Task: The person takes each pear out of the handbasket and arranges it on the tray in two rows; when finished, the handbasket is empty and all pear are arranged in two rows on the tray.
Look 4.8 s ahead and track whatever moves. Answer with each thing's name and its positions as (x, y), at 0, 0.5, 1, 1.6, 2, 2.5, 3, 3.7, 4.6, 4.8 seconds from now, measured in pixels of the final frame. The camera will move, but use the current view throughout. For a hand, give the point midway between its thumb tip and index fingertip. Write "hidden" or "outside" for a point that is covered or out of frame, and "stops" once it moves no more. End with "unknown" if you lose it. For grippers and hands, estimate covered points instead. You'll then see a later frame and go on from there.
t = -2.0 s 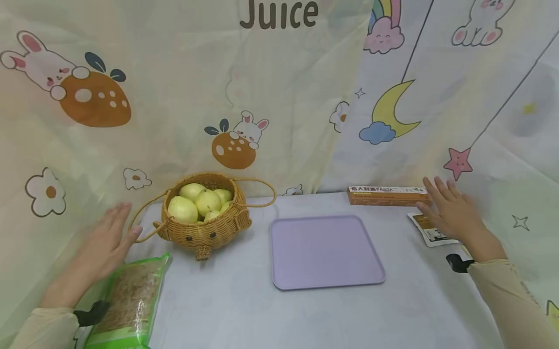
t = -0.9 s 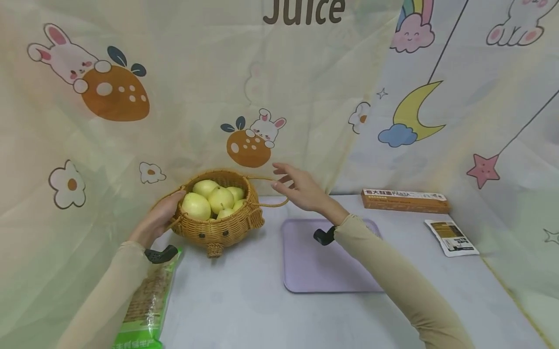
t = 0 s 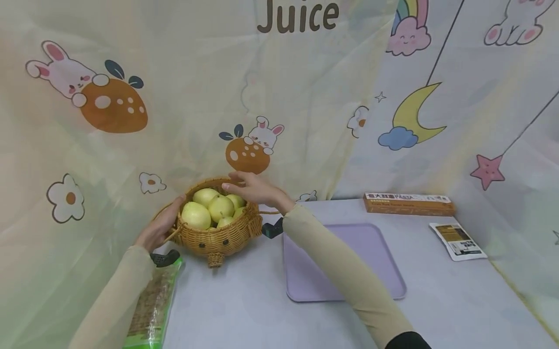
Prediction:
yellow-green pear: (222, 208) (222, 208) (222, 208) (220, 207) (220, 207) (219, 204) (218, 200) (238, 190) (288, 192) (295, 196)
right hand: (226, 180) (215, 186) (210, 199) (212, 205) (213, 207) (214, 204) (211, 198) (233, 189) (286, 191) (293, 194)

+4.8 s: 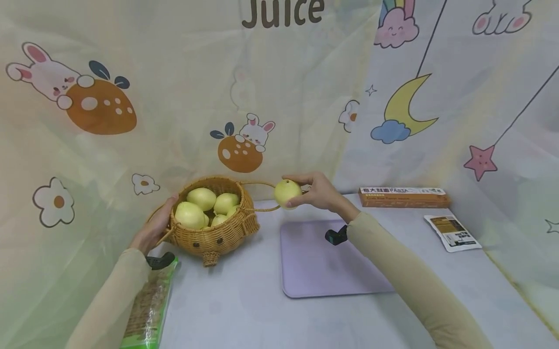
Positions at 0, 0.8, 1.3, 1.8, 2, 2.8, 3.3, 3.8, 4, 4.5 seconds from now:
yellow-green pear: (287, 193) (297, 213) (294, 221) (290, 225) stops
right hand: (285, 191) (296, 211) (293, 219) (290, 223) (290, 224) (290, 227) (290, 227) (289, 224) (289, 215) (269, 183)

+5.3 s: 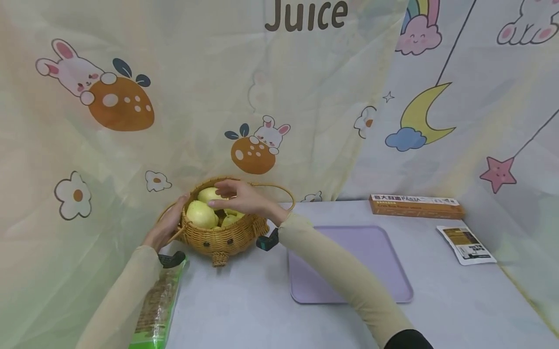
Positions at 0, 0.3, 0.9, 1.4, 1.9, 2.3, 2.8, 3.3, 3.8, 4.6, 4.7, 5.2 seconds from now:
yellow-green pear: (201, 215) (201, 215) (201, 214) (201, 214) (201, 213) (203, 203) (225, 189) (267, 175) (318, 189) (329, 219) (328, 221) (327, 228)
right hand: (213, 196) (201, 203) (196, 208) (195, 210) (194, 210) (198, 200) (222, 184) (265, 172) (319, 187) (329, 216) (330, 219) (329, 226)

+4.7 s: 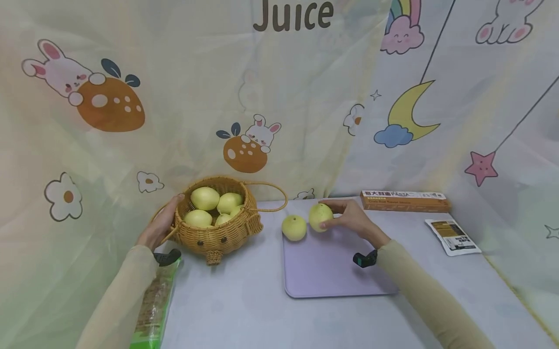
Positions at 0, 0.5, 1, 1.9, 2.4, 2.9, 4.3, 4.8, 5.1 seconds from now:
right hand: (322, 215) (321, 223) (320, 224) (321, 225) (321, 227) (323, 221) (231, 189) (220, 196) (218, 206)

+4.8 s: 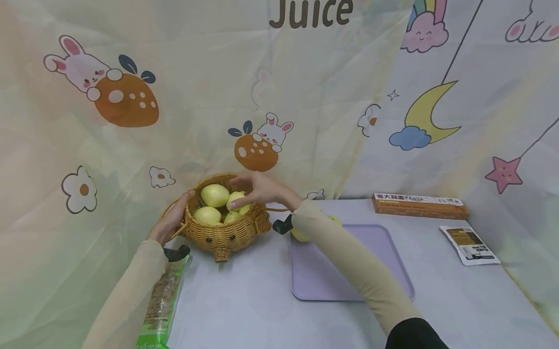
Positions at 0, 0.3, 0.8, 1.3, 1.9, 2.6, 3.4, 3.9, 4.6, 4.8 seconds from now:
yellow-green pear: (232, 218) (232, 218) hidden hidden (227, 218) (222, 214) (233, 201) (267, 194) (316, 186) (327, 186)
right hand: (230, 194) (228, 204) (231, 220) (231, 221) (223, 219) (214, 216) (223, 198) (257, 192) (309, 183) (319, 184)

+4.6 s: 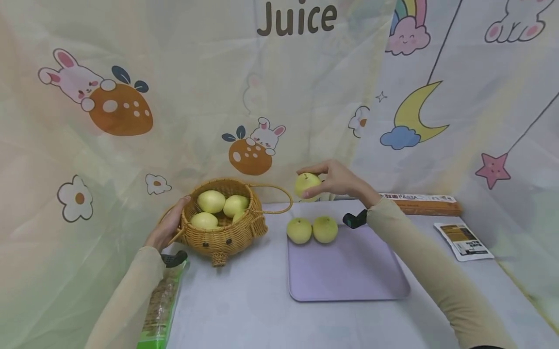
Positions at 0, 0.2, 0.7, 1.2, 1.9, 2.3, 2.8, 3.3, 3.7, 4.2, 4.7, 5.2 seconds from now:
yellow-green pear: (308, 187) (319, 187) (340, 198) (352, 218) (350, 227) stops
right hand: (301, 185) (312, 185) (336, 197) (348, 215) (348, 223) (348, 224) (347, 218) (307, 182) (263, 178) (229, 180) (212, 192) (207, 195)

